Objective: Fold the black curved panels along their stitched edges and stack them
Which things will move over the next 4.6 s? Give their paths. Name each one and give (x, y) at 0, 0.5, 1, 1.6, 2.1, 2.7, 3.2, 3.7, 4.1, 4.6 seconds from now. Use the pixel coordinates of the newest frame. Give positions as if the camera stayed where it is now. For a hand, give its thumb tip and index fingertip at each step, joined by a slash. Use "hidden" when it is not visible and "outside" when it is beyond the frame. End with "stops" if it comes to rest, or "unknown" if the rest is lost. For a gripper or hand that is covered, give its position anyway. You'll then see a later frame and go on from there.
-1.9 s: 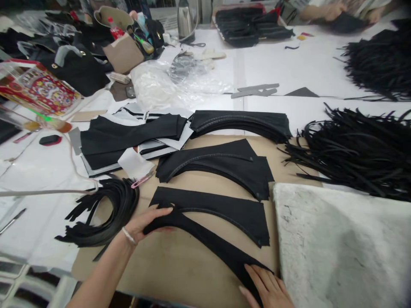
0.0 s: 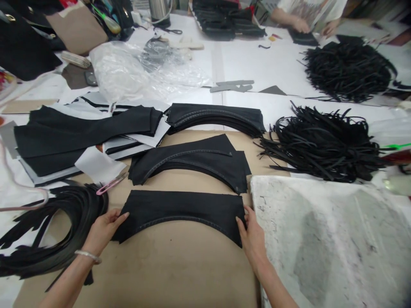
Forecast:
black curved panel with stitched edge: (184, 206) (183, 206) (181, 207) (183, 208) (188, 206) (193, 203) (188, 203) (191, 205) stops
black curved panel with stitched edge: (185, 150) (185, 150) (185, 150) (185, 150) (185, 150) (185, 150) (185, 150) (185, 150) (182, 147) (168, 160)
right hand: (242, 217)/(244, 207) (242, 217)/(245, 208) (237, 219)/(239, 217) (238, 218)/(238, 215) (243, 217)/(239, 213) (239, 220)/(238, 211) (231, 221)/(229, 209) (225, 165)/(224, 157) (216, 151)/(217, 145) (205, 174)/(204, 178)

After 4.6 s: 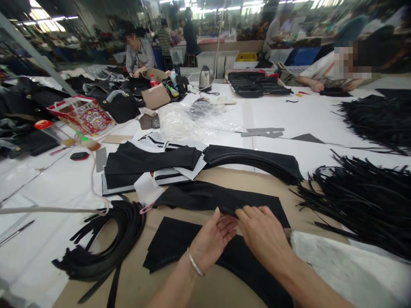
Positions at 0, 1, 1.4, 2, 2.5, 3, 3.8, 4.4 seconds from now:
black curved panel with stitched edge: (209, 198) (229, 255) (229, 266) (212, 249) (214, 252) (217, 253) (208, 249) (215, 252)
left hand: (219, 212)/(226, 213) (161, 220)/(167, 216) (158, 238)/(157, 230) (160, 255)/(154, 251) (160, 254)/(153, 259) (157, 254)/(150, 262) (155, 259)/(148, 258) (157, 255)/(150, 258)

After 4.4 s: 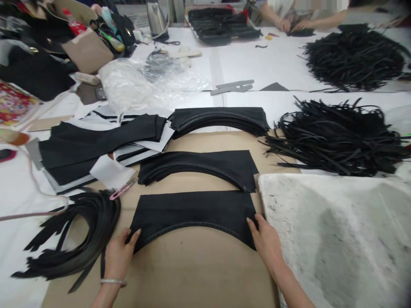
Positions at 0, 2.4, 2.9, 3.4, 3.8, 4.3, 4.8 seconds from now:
black curved panel with stitched edge: (196, 210) (187, 212) (220, 210) (329, 206) (323, 192) (321, 190) (307, 190)
left hand: (138, 231)/(132, 235) (136, 222)/(131, 224) unknown
right hand: (250, 219)/(250, 221) (251, 214)/(250, 213) (343, 239)/(337, 239) outside outside outside (404, 194)/(408, 196)

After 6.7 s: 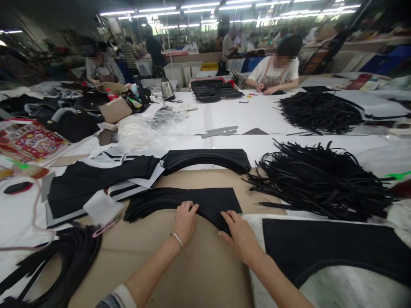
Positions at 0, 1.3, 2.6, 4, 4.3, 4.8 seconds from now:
black curved panel with stitched edge: (193, 198) (165, 272) (144, 271) (144, 271) hidden hidden
black curved panel with stitched edge: hidden (183, 198) (181, 196) (180, 232) (162, 278) (155, 277)
left hand: (194, 214)/(200, 207) (102, 291)/(129, 257) (191, 200)/(193, 213) (130, 216)/(134, 210) (89, 290)/(95, 275) (95, 288)/(88, 287)
right hand: (224, 230)/(220, 215) outside/(202, 291) (206, 210)/(204, 214) (230, 287)/(218, 276) outside (215, 293)/(217, 276)

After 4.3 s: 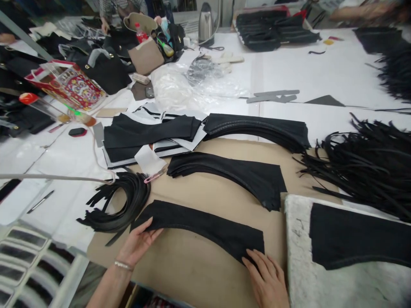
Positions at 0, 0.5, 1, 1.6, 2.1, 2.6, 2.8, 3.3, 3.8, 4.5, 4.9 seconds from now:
right hand: (256, 272)/(243, 259) (258, 250)/(261, 239) (255, 246)/(257, 248) (252, 241)/(257, 235) (258, 241)/(260, 231) (257, 243)/(262, 231) (254, 246)/(263, 231) (254, 247)/(259, 233) (254, 250)/(262, 234) (249, 249)/(258, 233) (255, 251)/(262, 233)

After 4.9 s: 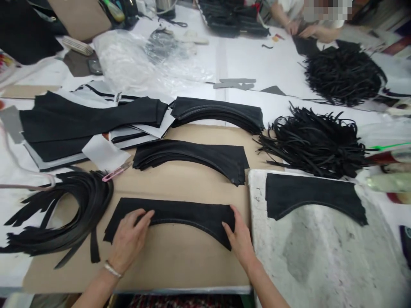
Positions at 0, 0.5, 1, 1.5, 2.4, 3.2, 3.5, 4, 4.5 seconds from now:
black curved panel with stitched edge: (173, 212) (175, 212) (183, 198) (168, 196) stops
black curved panel with stitched edge: (193, 152) (193, 152) (193, 152) (193, 152) (195, 160) (187, 178) (202, 184) (194, 209) (188, 247)
left hand: (144, 224)/(149, 213) (160, 224)/(166, 215) (153, 209)/(159, 197) (158, 197)/(162, 187) (183, 150)/(187, 147) (168, 162)/(175, 153) (146, 165)/(150, 159) (124, 218)/(122, 210) (123, 249)/(116, 261)
right hand: (227, 222)/(231, 205) (212, 232)/(210, 219) (215, 216)/(212, 203) (224, 187)/(227, 175) (226, 201)/(220, 190) (220, 194)/(214, 192) (238, 200)/(234, 195) unknown

